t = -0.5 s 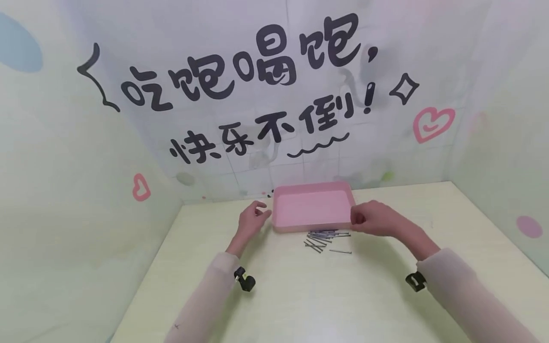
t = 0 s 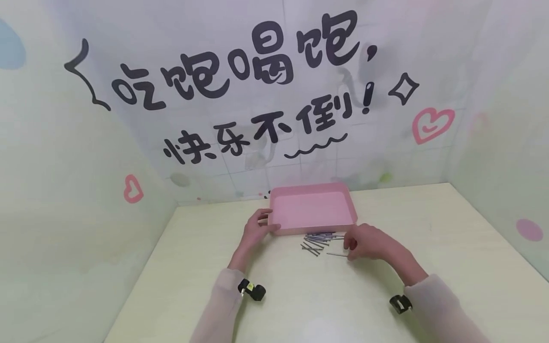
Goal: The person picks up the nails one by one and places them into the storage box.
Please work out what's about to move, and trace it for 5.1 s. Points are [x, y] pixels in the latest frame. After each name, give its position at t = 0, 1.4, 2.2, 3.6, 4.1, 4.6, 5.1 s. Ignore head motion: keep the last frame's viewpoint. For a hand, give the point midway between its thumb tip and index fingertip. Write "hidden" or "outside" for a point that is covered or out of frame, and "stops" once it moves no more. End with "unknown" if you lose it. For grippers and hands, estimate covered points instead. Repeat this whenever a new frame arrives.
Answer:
thin dark metal nail: [336, 254] [334, 251] [330, 222] [329, 203] [330, 205] [332, 207] [331, 215]
right hand: [339, 255] [337, 249] [332, 226] [332, 209] [333, 210] [334, 212] [334, 216]

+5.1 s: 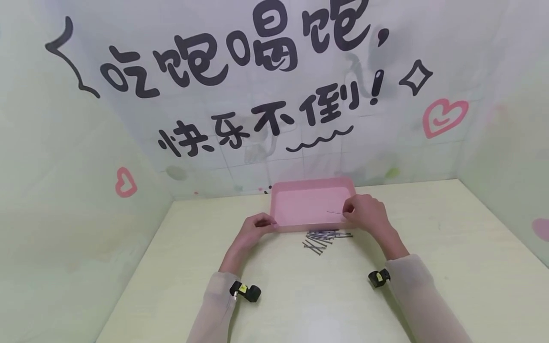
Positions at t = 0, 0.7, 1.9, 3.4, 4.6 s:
thin dark metal nail: [343, 237] [343, 237] [339, 235] [338, 221] [337, 208]
right hand: [338, 213] [337, 214] [339, 236] [338, 225] [338, 215]

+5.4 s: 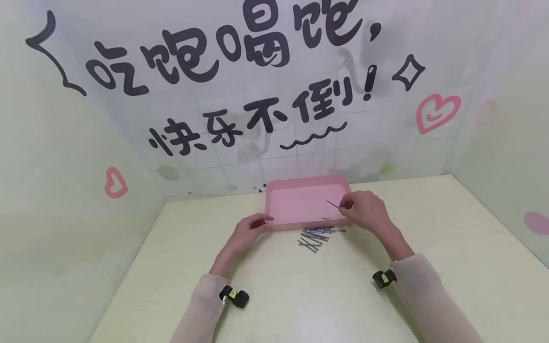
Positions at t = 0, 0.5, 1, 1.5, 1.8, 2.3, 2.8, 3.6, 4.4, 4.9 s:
thin dark metal nail: [333, 204] [333, 205] [331, 218] hidden hidden hidden hidden hidden hidden hidden
thin dark metal nail: [338, 231] [338, 231] [338, 231] [338, 231] [338, 231] [335, 231] [335, 232] [331, 227] [331, 217] [332, 213]
right hand: [333, 210] [334, 211] [332, 211] [326, 222] [328, 226] [332, 234] [336, 236] [336, 230] [333, 220] [335, 216]

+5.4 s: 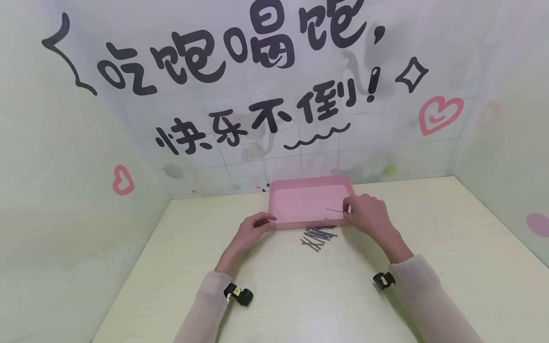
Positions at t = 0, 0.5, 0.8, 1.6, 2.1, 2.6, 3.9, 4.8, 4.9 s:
thin dark metal nail: hidden hidden hidden hidden [328, 233] [328, 233] [330, 220] [330, 213] [331, 212]
right hand: [338, 213] [338, 210] [336, 210] [324, 224] [327, 233] [334, 234] [333, 223] [334, 216] [335, 216]

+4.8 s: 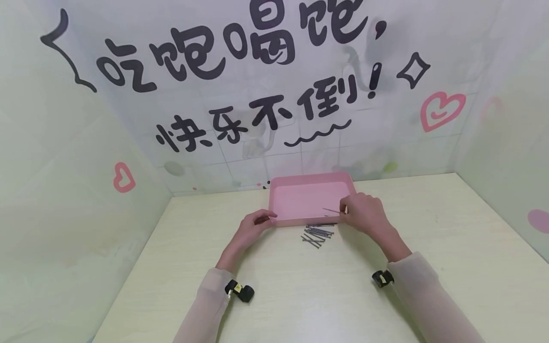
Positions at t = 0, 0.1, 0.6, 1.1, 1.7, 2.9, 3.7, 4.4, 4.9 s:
thin dark metal nail: hidden hidden hidden hidden hidden [323, 231] [325, 231] [326, 223] [327, 217]
right hand: [335, 214] [335, 213] [336, 211] [335, 210] [333, 211] [324, 232] [333, 233] [330, 225] [330, 219]

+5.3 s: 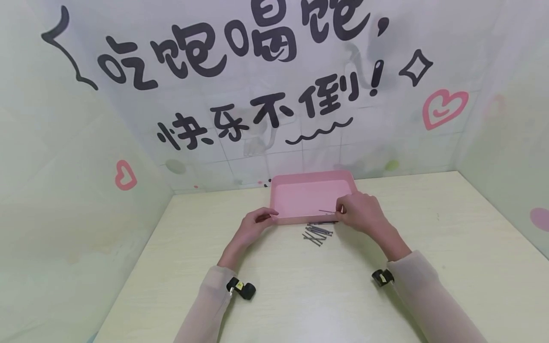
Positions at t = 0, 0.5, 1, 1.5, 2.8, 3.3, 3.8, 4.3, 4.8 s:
thin dark metal nail: hidden hidden hidden hidden [323, 229] [324, 229] [323, 224] [327, 220] [327, 215]
right hand: [330, 214] [333, 214] [331, 212] [328, 214] [328, 231] [331, 230] [328, 226] [329, 220] [328, 216]

